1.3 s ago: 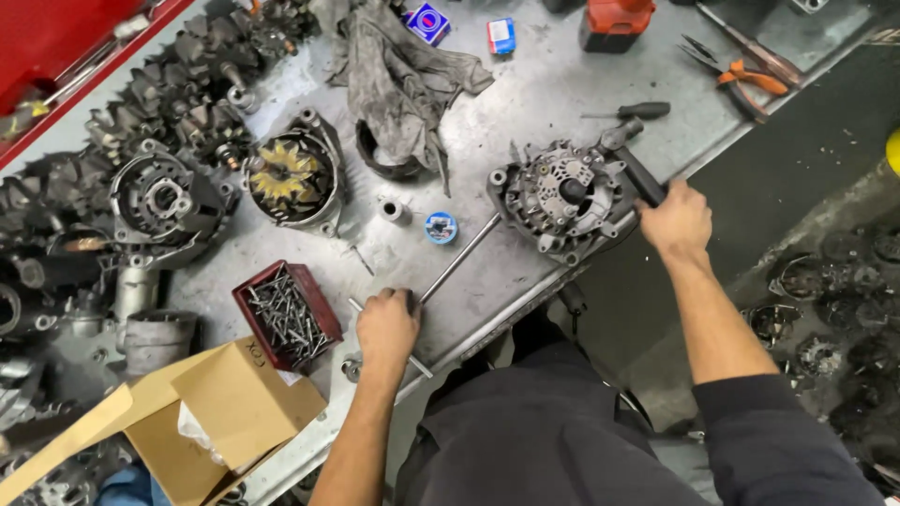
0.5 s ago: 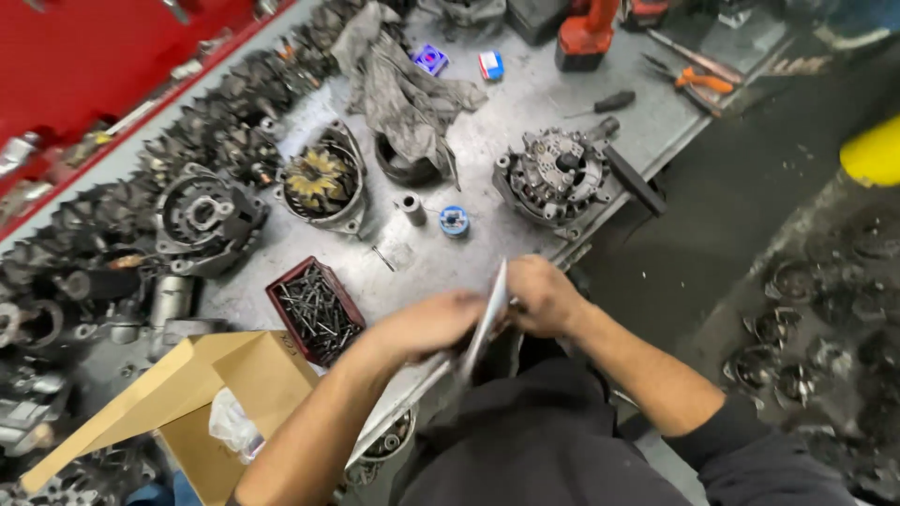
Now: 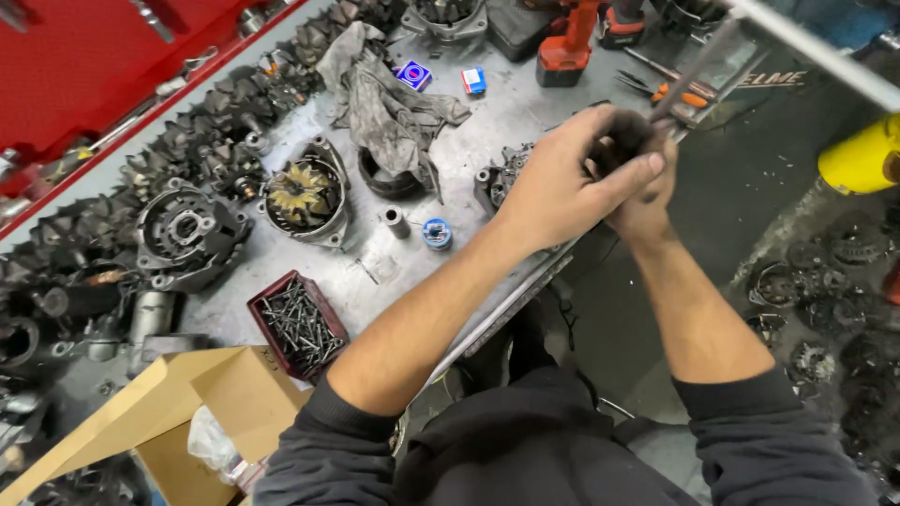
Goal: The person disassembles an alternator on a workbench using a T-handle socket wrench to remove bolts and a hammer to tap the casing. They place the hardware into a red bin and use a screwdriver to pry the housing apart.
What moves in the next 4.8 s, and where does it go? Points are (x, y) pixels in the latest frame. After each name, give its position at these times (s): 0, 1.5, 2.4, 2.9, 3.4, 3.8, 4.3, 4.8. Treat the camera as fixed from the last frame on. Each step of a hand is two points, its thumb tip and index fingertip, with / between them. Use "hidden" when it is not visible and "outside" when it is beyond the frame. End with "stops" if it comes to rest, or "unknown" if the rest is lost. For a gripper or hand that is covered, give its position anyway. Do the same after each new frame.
T-handle socket wrench: (692, 73) (639, 123) (600, 95) (604, 149) (582, 131) (604, 147) (624, 141) (575, 133)
alternator with perforated rectifier plate: (506, 180) (506, 180) (530, 190) stops
left hand: (653, 166)/(642, 132) (619, 153)/(607, 124) (554, 217)/(545, 202) (561, 213)/(550, 198) (563, 210)/(557, 182) (575, 201)/(560, 171) (568, 204)/(551, 162) (553, 202)/(550, 173)
right hand: (652, 130)/(611, 130) (585, 187)/(593, 181) (566, 153)/(561, 135) (562, 178)/(564, 153) (556, 164)/(552, 140) (567, 159)/(565, 135) (610, 153)/(585, 50) (559, 115)/(547, 71)

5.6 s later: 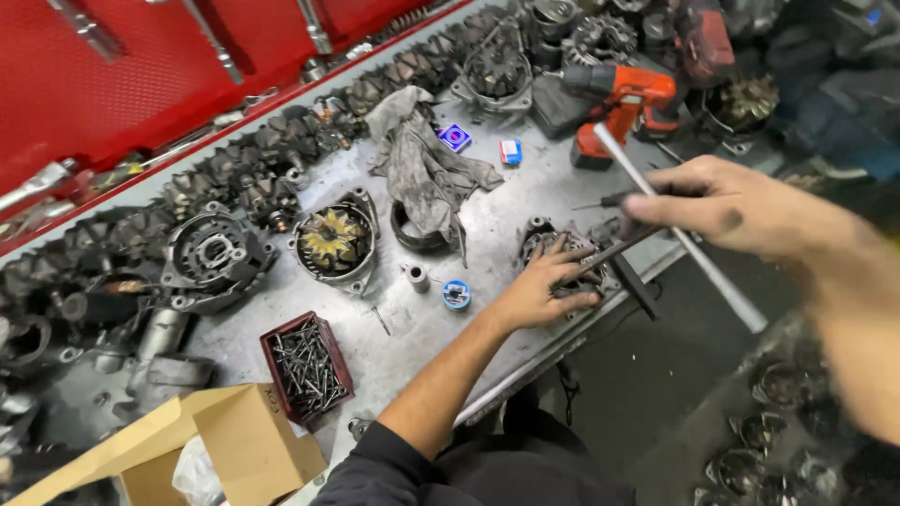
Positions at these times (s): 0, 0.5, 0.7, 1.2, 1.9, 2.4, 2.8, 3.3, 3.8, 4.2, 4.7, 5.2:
T-handle socket wrench: (636, 236) (665, 222) (663, 237) (686, 246) (697, 260) (691, 241) (693, 215) (694, 255) (682, 257) (658, 229) (614, 287) (663, 289)
alternator with perforated rectifier plate: (562, 267) (569, 266) (573, 271) (574, 271) (575, 270) (576, 265) (576, 268) (570, 266) (571, 268) (569, 249) (574, 256) (574, 267)
left hand: (593, 309)/(595, 285) (558, 327)/(556, 237) (561, 320)/(559, 230) (580, 326)/(543, 234) (582, 325)/(543, 236) (583, 323)/(540, 237) (584, 321)/(538, 236) (582, 321)/(534, 237) (580, 322)/(535, 236) (593, 299)/(527, 233) (584, 305)/(527, 235) (588, 317)/(540, 238)
right hand: (640, 215)/(645, 226) (631, 188)/(652, 206) (678, 224)/(663, 231) (654, 241)/(662, 234) (711, 255)/(678, 218) (691, 213)/(702, 177) (708, 193)/(733, 190) (748, 226)/(721, 177) (746, 245)/(692, 215) (768, 263)/(802, 240) (619, 283)/(627, 287) (653, 308)/(678, 319)

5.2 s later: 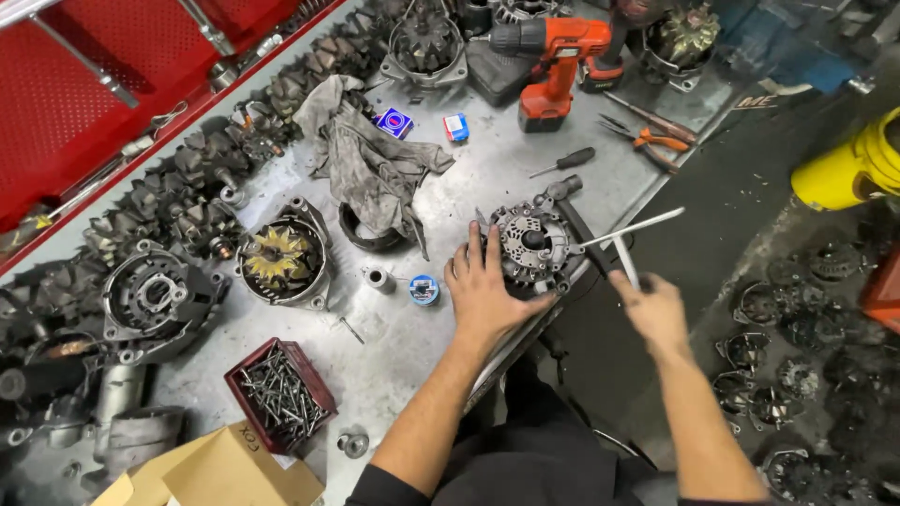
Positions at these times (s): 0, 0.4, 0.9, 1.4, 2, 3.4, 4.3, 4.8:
T-handle socket wrench: (622, 249) (721, 188) (649, 224) (666, 196) (644, 220) (646, 266) (663, 242) (642, 230)
left hand: (552, 298)/(488, 225) (548, 306)/(493, 222) (546, 306)/(493, 222) (553, 300)/(492, 220) (600, 268)/(579, 249) (519, 283)/(493, 232) (493, 279)/(493, 239) (498, 286)/(492, 241)
right hand: (616, 271)/(641, 275) (870, 115)/(796, 118) (663, 158)/(649, 144) (659, 193)/(705, 172) (677, 255)/(641, 195) (740, 251)/(659, 259) (746, 198)/(692, 225) (631, 173)/(640, 200)

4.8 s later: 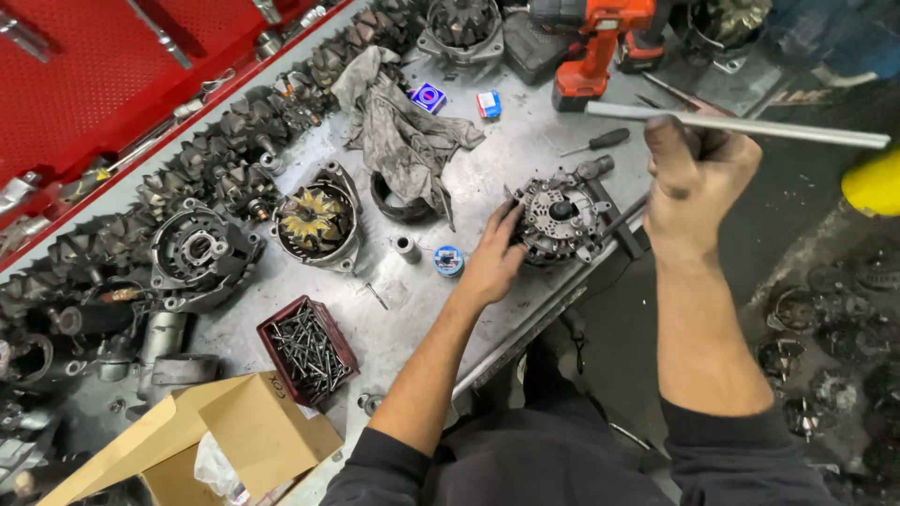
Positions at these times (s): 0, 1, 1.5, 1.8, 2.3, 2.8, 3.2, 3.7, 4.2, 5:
T-handle socket wrench: (668, 183) (611, 180) (631, 176) (630, 180) (620, 155) (625, 153) (617, 168) (634, 181) (635, 180) (642, 174)
left hand: (521, 247)/(518, 204) (539, 285)/(522, 215) stops
right hand: (660, 122)/(669, 153) (671, 135)/(630, 166) (697, 126)/(663, 164) (682, 147)/(662, 179) (597, 113)/(599, 140) (715, 61)/(656, 135) (672, 121)/(634, 151) (774, 141)/(664, 174) (745, 108)/(668, 179) (742, 119)/(654, 174)

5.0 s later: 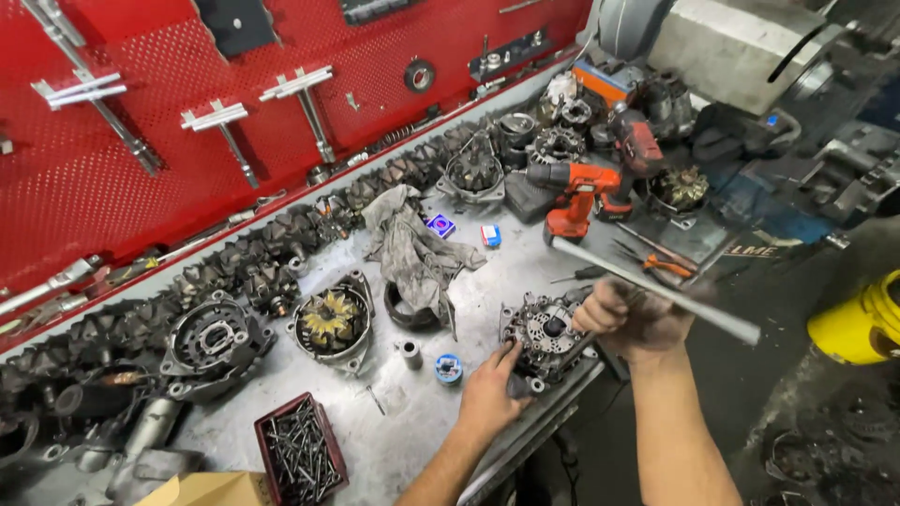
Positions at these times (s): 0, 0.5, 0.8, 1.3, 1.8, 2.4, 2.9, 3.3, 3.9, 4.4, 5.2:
T-handle socket wrench: (619, 312) (605, 313) (597, 317) (612, 322) (620, 320) (622, 326) (605, 316) (614, 315) (631, 322) (613, 298) (659, 317)
left hand: (531, 404)/(517, 343) (536, 405)/(520, 344) (533, 409)/(520, 347) (532, 408)/(519, 348) (535, 408)/(522, 348) (535, 409)/(520, 347) (535, 408)/(520, 347) (542, 412)/(525, 354) (535, 406)/(550, 316) (561, 401)/(565, 314) (552, 392)/(533, 311)
right hand: (689, 276)/(629, 312) (670, 258)/(625, 313) (596, 287)/(594, 311) (664, 286)/(620, 311) (684, 267)/(629, 323) (674, 286)/(647, 325) (604, 296)/(602, 304) (616, 278)/(621, 250) (671, 312)/(627, 270) (622, 285)/(607, 281) (730, 268)/(697, 317)

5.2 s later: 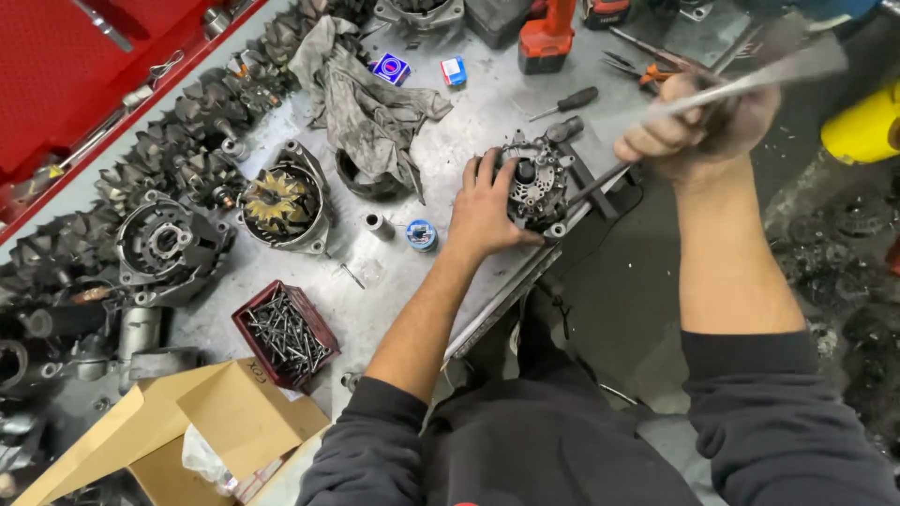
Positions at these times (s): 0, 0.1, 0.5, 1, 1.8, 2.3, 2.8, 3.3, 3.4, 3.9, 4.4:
T-handle socket wrench: (661, 143) (651, 160) (646, 132) (651, 123) (648, 143) (640, 155) (674, 136) (586, 148) (581, 149) (570, 148) (550, 133)
left hand: (539, 245)/(513, 159) (539, 246)/(513, 162) (548, 237)/(507, 163) (546, 243)/(506, 166) (547, 245)/(510, 168) (549, 246)/(512, 171) (519, 253)/(501, 170) (512, 241)/(505, 175) (514, 240)/(503, 173) stops
right hand: (765, 59)/(710, 136) (773, 99)/(687, 139) (671, 74)/(672, 98) (773, 57)/(694, 105) (785, 63)/(704, 122) (757, 70)/(685, 133) (819, 56)/(738, 107) (672, 76)/(623, 122) (671, 75)/(622, 121) (648, 84)/(602, 124) (580, 90)/(566, 96)

